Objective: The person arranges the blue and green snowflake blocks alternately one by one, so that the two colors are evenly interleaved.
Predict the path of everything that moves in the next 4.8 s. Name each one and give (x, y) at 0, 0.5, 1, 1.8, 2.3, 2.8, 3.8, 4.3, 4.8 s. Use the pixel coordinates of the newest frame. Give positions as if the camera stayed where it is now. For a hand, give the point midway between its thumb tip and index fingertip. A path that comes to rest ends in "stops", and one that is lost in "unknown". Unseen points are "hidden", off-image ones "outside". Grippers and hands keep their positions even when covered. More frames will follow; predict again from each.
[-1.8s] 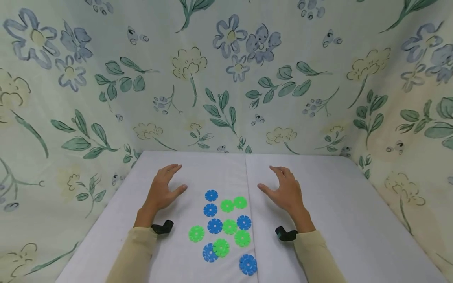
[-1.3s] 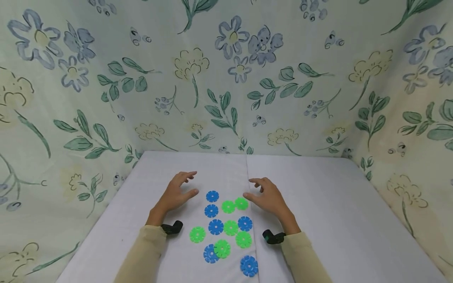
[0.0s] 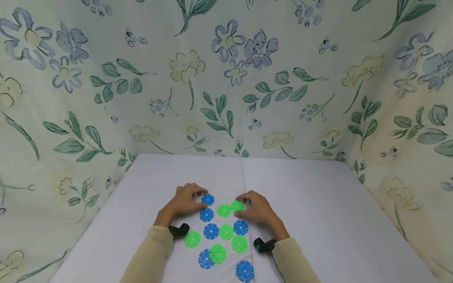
blue snowflake block: (207, 200) (208, 200) (208, 200) (204, 193) (183, 182) (167, 182) stops
left hand: (211, 199) (212, 201) (212, 201) (207, 194) (186, 184) (170, 183) stops

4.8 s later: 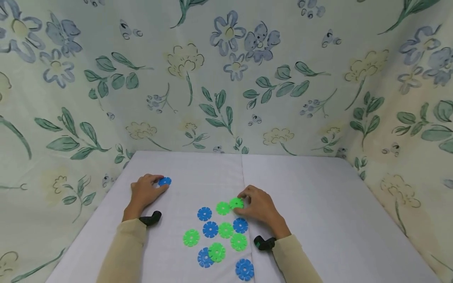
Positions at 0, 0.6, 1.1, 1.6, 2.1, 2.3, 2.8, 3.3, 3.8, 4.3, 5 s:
green snowflake block: (236, 204) (218, 183) (195, 173) (183, 176) (179, 181) stops
right hand: (240, 206) (220, 185) (198, 174) (186, 176) (182, 182) (182, 183) (181, 183) (181, 183) (184, 176) (195, 168) (211, 187)

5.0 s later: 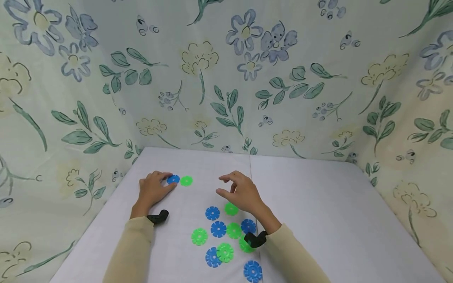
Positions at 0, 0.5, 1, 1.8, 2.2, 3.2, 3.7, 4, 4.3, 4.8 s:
right hand: (221, 186) (221, 198) (218, 205) (215, 214) stops

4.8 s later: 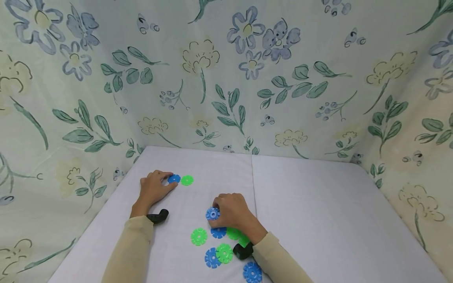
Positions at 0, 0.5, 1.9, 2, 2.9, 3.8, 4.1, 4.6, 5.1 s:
blue snowflake block: (213, 214) (213, 212) (207, 184) (205, 181) (201, 181) stops
right hand: (214, 216) (215, 214) (208, 185) (207, 182) stops

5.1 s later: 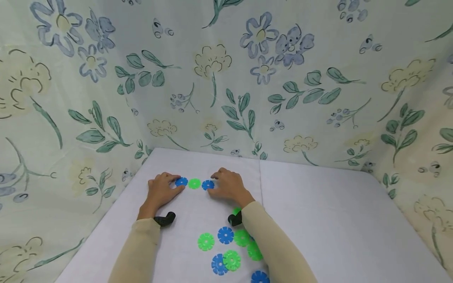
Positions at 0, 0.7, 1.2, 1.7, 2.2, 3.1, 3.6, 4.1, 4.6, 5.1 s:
right hand: (213, 185) (225, 177) (238, 181) (246, 194) (248, 207) (245, 216) stops

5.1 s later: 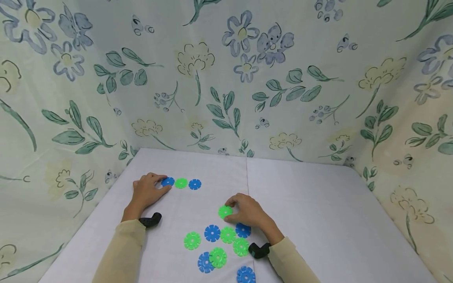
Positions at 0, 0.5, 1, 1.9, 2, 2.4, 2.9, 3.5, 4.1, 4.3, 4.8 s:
green snowflake block: (225, 211) (226, 212) (226, 213) (223, 193) (222, 189) (216, 182) (209, 183) stops
right hand: (229, 214) (228, 214) (228, 215) (226, 194) (225, 191) (219, 183) (212, 185) stops

